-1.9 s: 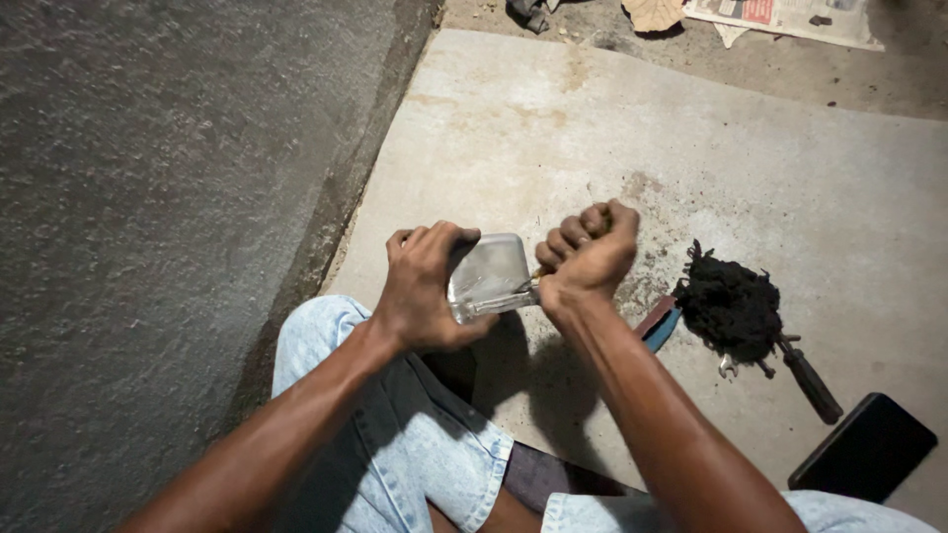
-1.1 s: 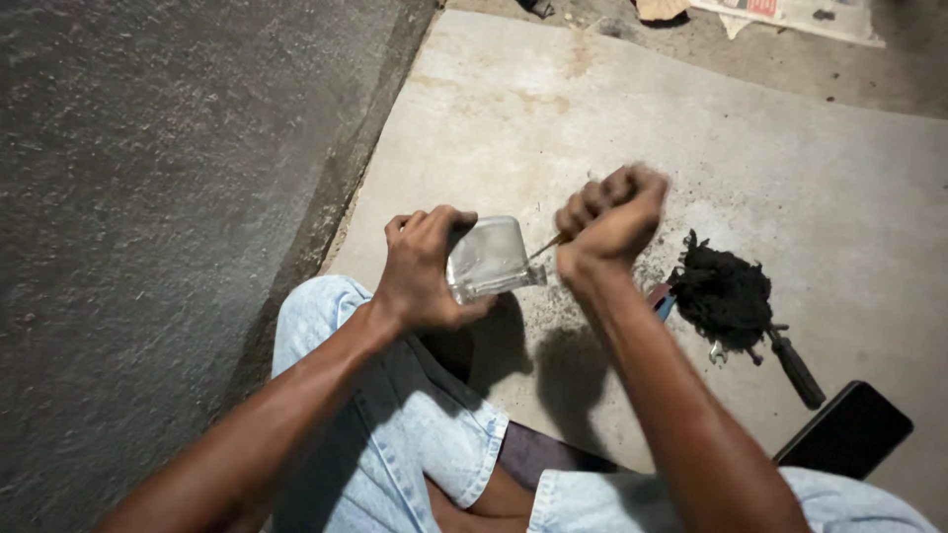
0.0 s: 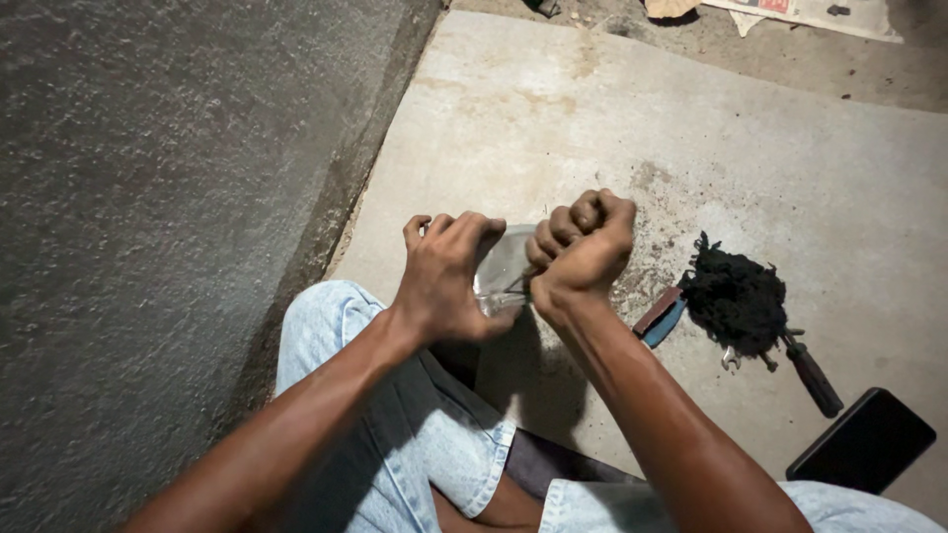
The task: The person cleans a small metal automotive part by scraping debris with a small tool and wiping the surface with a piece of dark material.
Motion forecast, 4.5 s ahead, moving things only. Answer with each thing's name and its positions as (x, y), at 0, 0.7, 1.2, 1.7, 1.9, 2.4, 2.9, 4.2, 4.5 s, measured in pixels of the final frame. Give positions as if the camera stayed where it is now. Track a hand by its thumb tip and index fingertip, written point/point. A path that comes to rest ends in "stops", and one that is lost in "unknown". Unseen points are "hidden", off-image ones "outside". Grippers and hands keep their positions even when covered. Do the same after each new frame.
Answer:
silver metal engine cover: (502, 269) (498, 259) (499, 256) (496, 255) (495, 257) (492, 257) (476, 254) (464, 258) (499, 261)
small yellow-handled screwdriver: (538, 271) (534, 264) (531, 271) (533, 255) (525, 258) (525, 263) (534, 237) (503, 247) (595, 199)
left hand: (520, 311)/(496, 228) (526, 300)/(495, 219) (519, 293)/(499, 212) (512, 300)/(494, 215) (509, 299)/(497, 213) (506, 297)/(493, 214) (495, 292)/(472, 215) (484, 293)/(452, 226) (498, 304)/(481, 222)
right hand: (611, 192)/(593, 227) (618, 190)/(599, 227) (611, 184)/(593, 223) (621, 167)/(600, 212) (596, 171)/(582, 218) (587, 179)/(576, 221) (595, 176)/(580, 214) (562, 191)/(547, 222) (659, 137)/(638, 169)

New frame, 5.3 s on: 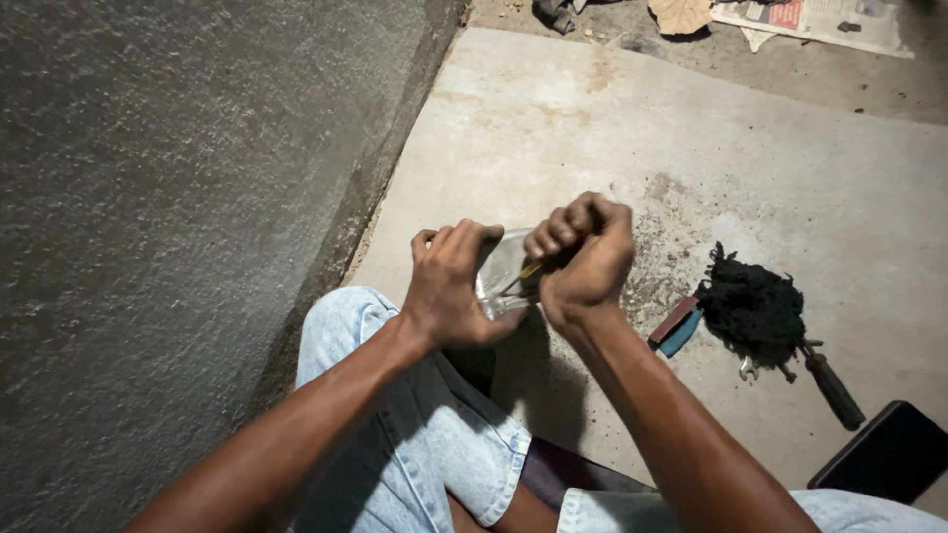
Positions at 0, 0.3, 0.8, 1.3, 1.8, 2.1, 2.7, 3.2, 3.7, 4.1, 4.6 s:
silver metal engine cover: (502, 272) (501, 275) (514, 273) (512, 269) (509, 259) (510, 262) (534, 239) (522, 235) (537, 241) (556, 236) (564, 244)
small yellow-handled screwdriver: (541, 262) (536, 268) (524, 257) (663, 227) (659, 308) (688, 318) stops
folded maroon and blue sandpaper: (675, 326) (675, 326) (675, 326) (675, 326) (675, 326) (675, 326) (675, 352) (605, 258) (629, 255) stops
left hand: (521, 312)/(494, 235) (521, 313)/(500, 234) (531, 316)/(506, 234) (520, 301)/(499, 224) (496, 313)/(496, 214) (481, 292)/(494, 231) (529, 219)/(539, 188) (569, 214)/(546, 203) (597, 231)/(572, 219) (570, 212)/(553, 218) (578, 224)/(558, 215)
right hand: (604, 200)/(590, 229) (601, 198)/(587, 226) (612, 195)/(593, 224) (719, 167)/(699, 195) (639, 245)/(644, 247) (674, 278)/(688, 256) (679, 314)/(675, 307) (614, 261)/(613, 255) (624, 269)/(641, 265) (620, 277)/(631, 273) (616, 267)/(630, 272)

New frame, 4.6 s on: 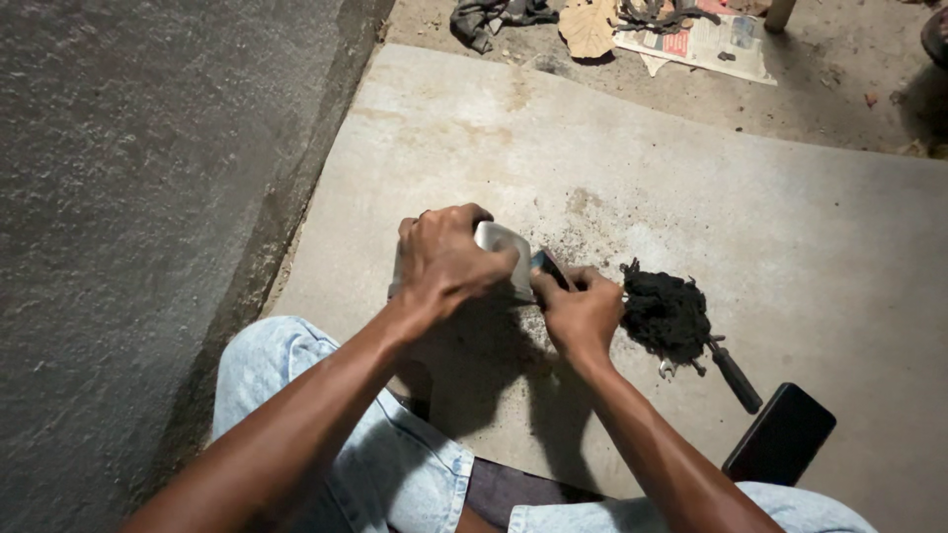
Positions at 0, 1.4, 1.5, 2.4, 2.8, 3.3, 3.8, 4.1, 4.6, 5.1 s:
silver metal engine cover: (489, 259) (484, 268) (485, 269) (486, 267) (486, 262) (477, 260) (452, 264) (435, 266) (467, 266) (460, 269)
folded maroon and blue sandpaper: (548, 269) (550, 293) (547, 284) (566, 276) (548, 307) (541, 299) (544, 266) (531, 286) (517, 290) (568, 267)
left hand: (501, 240)/(482, 231) (500, 241)/(488, 240) (499, 245)/(488, 248) (489, 241)/(475, 231) (494, 242)/(479, 232) (486, 233)/(472, 221) (436, 246)/(428, 224) (446, 297)/(420, 214) (453, 306)/(474, 226) (432, 305)/(455, 231)
right hand: (539, 278)/(552, 282) (542, 292)/(554, 303) (539, 278)/(549, 293) (571, 269)/(567, 286) (550, 305)/(559, 315) (545, 293)/(555, 307) (551, 263)/(547, 272) (539, 278)/(535, 264) (512, 277)/(504, 278) (584, 263)/(556, 258)

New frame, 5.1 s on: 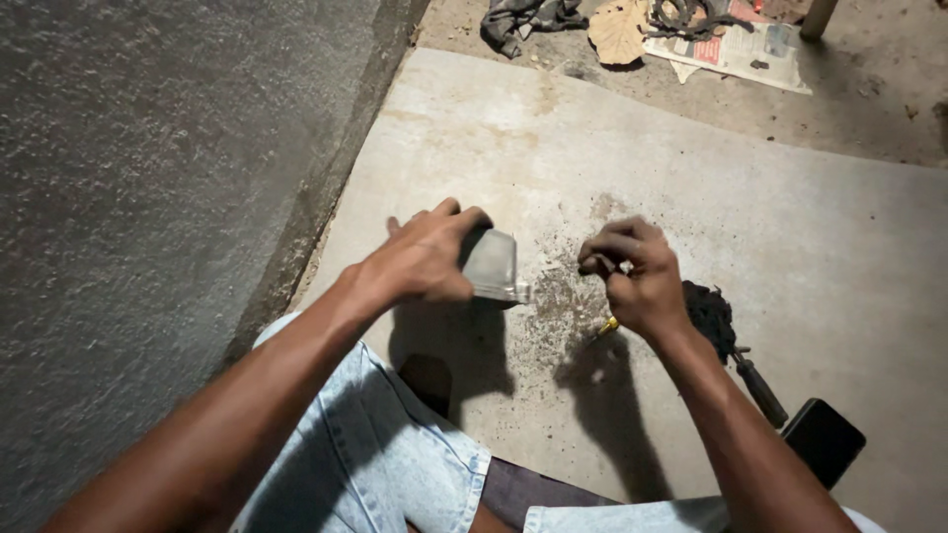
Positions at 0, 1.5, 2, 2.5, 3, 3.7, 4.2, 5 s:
silver metal engine cover: (487, 265) (521, 291) (527, 286) (526, 287) (529, 287) (524, 290) (530, 282) (521, 268)
folded maroon and blue sandpaper: (597, 265) (553, 301) (557, 296) (560, 269) (562, 271) (545, 303) (542, 322) (589, 277)
left hand: (458, 299)/(484, 228) (509, 308)/(551, 245) (523, 330)/(560, 238) (519, 337)/(553, 237) (520, 337)/(550, 240) (521, 335)/(554, 237) (515, 312)/(557, 235) (519, 310)/(523, 217)
right hand: (611, 265)/(583, 258) (545, 291)/(543, 291) (563, 279)/(547, 287) (564, 258)/(553, 252) (565, 273)/(557, 261) (561, 296)/(539, 287) (551, 317)/(540, 312) (599, 264)/(586, 262)

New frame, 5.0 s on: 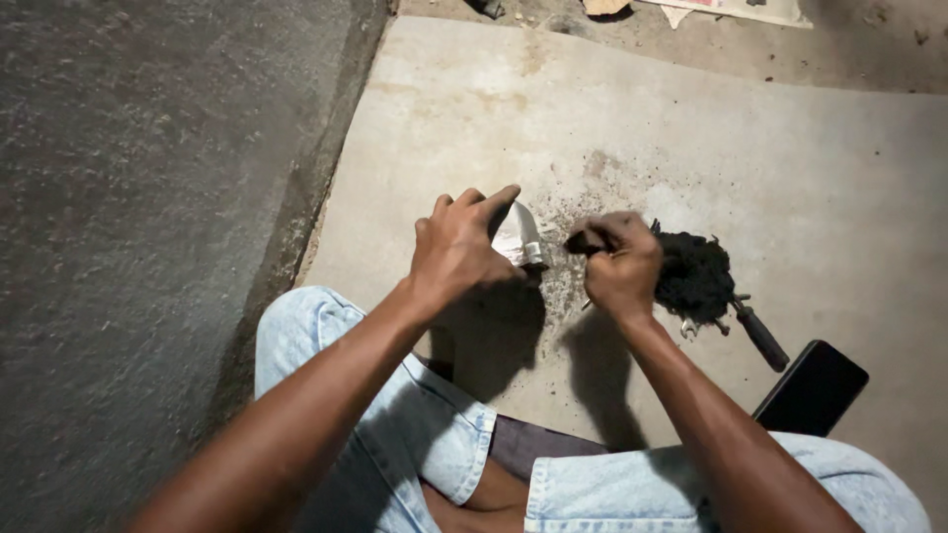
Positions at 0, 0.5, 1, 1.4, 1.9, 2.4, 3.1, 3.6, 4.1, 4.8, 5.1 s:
folded maroon and blue sandpaper: (584, 243) (562, 251) (542, 259) (565, 250) (543, 255) (516, 240) (558, 254) (530, 254) (545, 252) (547, 249) (562, 249)
left hand: (515, 280)/(513, 187) (517, 282)/(512, 189) (508, 270)/(518, 187) (514, 285)/(510, 194) (517, 283)/(514, 193) (501, 278)/(512, 192) (503, 277)/(508, 189) (511, 278)/(510, 188) (505, 263)/(511, 184) (502, 276)/(512, 189) (518, 284)/(510, 187)
right hand: (593, 229)/(579, 228) (569, 237)/(551, 233) (554, 250)/(538, 248) (573, 247)/(557, 233) (562, 237)/(542, 232) (524, 240)/(518, 218) (552, 248)/(549, 235) (519, 251)/(519, 241) (537, 252)/(533, 236) (535, 244)/(533, 238) (555, 246)/(548, 240)

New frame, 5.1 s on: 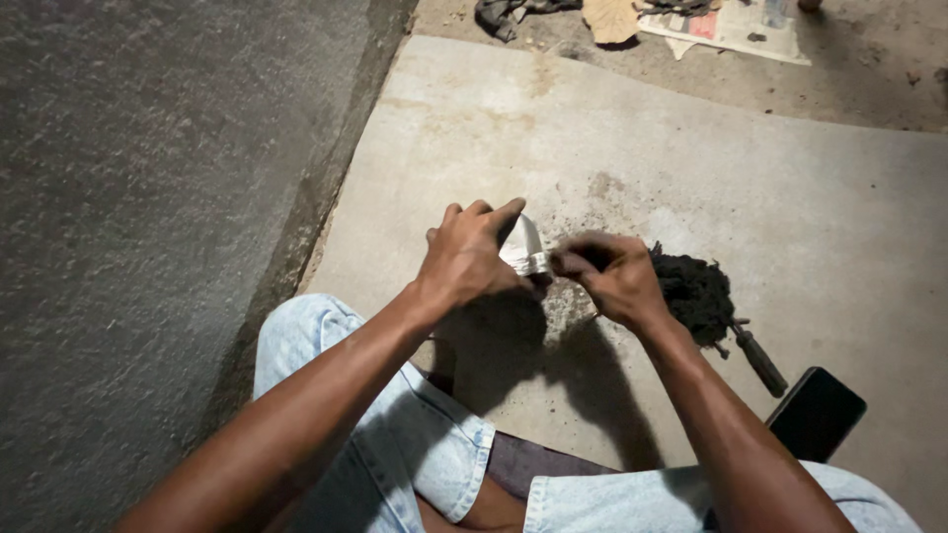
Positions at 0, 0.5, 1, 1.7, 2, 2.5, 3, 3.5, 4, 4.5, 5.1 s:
folded maroon and blue sandpaper: (570, 264) (558, 264) (547, 272) (562, 272) (555, 273) (553, 271) (543, 274) (559, 272) (535, 270) (541, 273) (547, 267)
left hand: (526, 295)/(522, 201) (514, 288)/(525, 203) (511, 286)/(528, 208) (515, 291)/(525, 204) (517, 293)/(530, 203) (516, 292)/(544, 208) (534, 299)/(542, 217) (525, 291)/(545, 213) (548, 286)/(543, 216) (528, 297)/(538, 218) (524, 289)/(537, 213)
right hand: (564, 260)/(557, 254) (560, 252)/(544, 253) (567, 267)/(541, 260) (574, 262)/(555, 250) (564, 263)/(547, 254) (572, 267)/(548, 256) (540, 270)/(540, 264) (563, 267)/(552, 252) (545, 272)/(535, 257) (553, 274)/(538, 261) (544, 258)/(538, 250)

